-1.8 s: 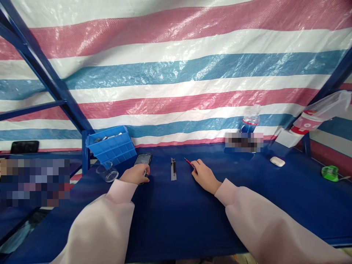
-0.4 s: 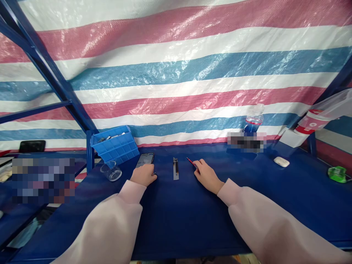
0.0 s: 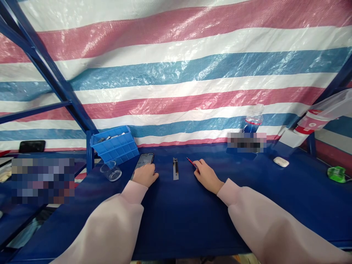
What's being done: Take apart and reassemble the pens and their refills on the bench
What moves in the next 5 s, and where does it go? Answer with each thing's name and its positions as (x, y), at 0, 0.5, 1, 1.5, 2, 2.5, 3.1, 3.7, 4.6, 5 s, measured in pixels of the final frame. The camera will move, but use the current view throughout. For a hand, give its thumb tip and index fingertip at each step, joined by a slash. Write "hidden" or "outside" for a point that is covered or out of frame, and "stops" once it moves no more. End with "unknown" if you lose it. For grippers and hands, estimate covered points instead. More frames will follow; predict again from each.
red pen: (191, 162) (191, 162) (191, 158) (183, 166) (181, 168) (180, 171) (181, 162) (170, 159) (172, 165) (172, 168)
left hand: (155, 172)/(153, 174) (155, 168)/(154, 170) (168, 166)/(167, 167) (171, 167)/(170, 168) (171, 167)/(171, 168) (174, 170)/(175, 171) (178, 169)/(178, 166) (175, 160)/(173, 167) (172, 166)/(171, 169) (166, 166)/(165, 167)
right hand: (198, 169)/(193, 165) (198, 169)/(195, 167) (197, 168)/(192, 160) (192, 170)/(186, 167) (192, 170)/(185, 168) (191, 172)/(184, 169) (190, 171)/(188, 172) (189, 173)/(187, 174) (180, 166)/(183, 168) (178, 166)/(183, 169)

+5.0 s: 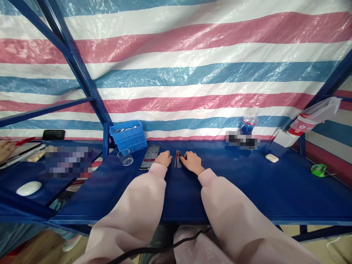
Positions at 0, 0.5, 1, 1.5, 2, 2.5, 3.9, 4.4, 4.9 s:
black pen: hidden hidden (187, 152) (187, 152) (189, 144) (184, 148) (181, 151) stops
left hand: (171, 156)/(170, 157) (158, 161)/(159, 159) (158, 161)/(160, 161) (162, 161)/(161, 161) (168, 155)/(168, 154) (170, 151)/(173, 150) (175, 153)/(176, 153) stops
right hand: (182, 157)/(185, 159) (181, 157)/(185, 158) (187, 158)/(190, 156) (189, 157)/(190, 157) (193, 148)/(191, 143) (191, 150)/(186, 147) (189, 152)/(184, 150) stops

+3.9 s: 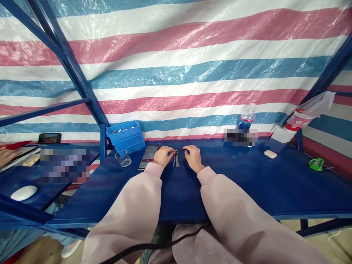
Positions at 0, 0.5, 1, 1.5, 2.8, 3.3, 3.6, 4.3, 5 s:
black pen: (179, 150) (179, 150) (179, 150) (178, 150) (174, 147) (175, 147) (175, 147) (177, 154) (177, 157)
left hand: (174, 152)/(175, 152) (174, 152)/(175, 152) (173, 153)/(175, 153) (174, 153)/(175, 153) (177, 155)/(176, 153) (177, 154)/(176, 155) (177, 154)/(177, 155) (173, 152)/(170, 158) (169, 153)/(168, 155)
right hand: (188, 151)/(182, 149) (188, 151)/(182, 149) (187, 151)/(182, 150) (185, 152)/(180, 150) (178, 153)/(177, 155) (178, 152)/(177, 156) (178, 152)/(177, 156) (180, 151)/(179, 155) (183, 157)/(180, 155)

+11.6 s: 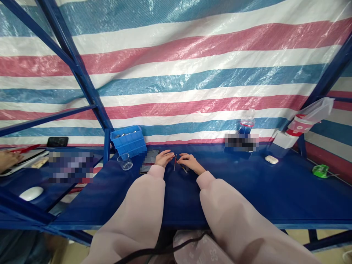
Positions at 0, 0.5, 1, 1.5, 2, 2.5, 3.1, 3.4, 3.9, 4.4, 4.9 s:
black pen: hidden (178, 159) (177, 154) (178, 152) (171, 153) (171, 166) (176, 167) stops
left hand: (174, 154)/(171, 151) (176, 155)/(171, 151) (181, 157)/(179, 157) (183, 161)/(181, 161) (173, 158)/(171, 161) (173, 165)/(170, 167) (177, 162)/(173, 166) stops

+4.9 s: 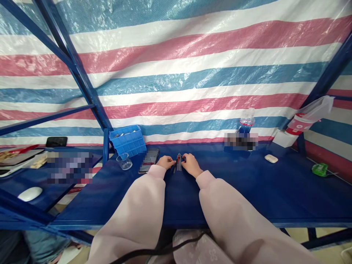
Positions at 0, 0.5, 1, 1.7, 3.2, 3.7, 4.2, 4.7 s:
black pen: (180, 161) (180, 161) (180, 161) (182, 160) (179, 152) (175, 155) (174, 154) (188, 148)
left hand: (176, 161)/(173, 165) (176, 161)/(173, 165) (176, 161)/(173, 165) (176, 161)/(172, 165) (175, 151)/(174, 151) (173, 150)/(172, 151) (169, 148)/(168, 150) (160, 144)/(161, 146)
right hand: (184, 162)/(182, 159) (185, 162)/(183, 161) (185, 163)/(184, 160) (186, 162)/(184, 159) (181, 154)/(178, 151) (178, 157)/(176, 156) (178, 157)/(176, 156) (188, 147)/(187, 147)

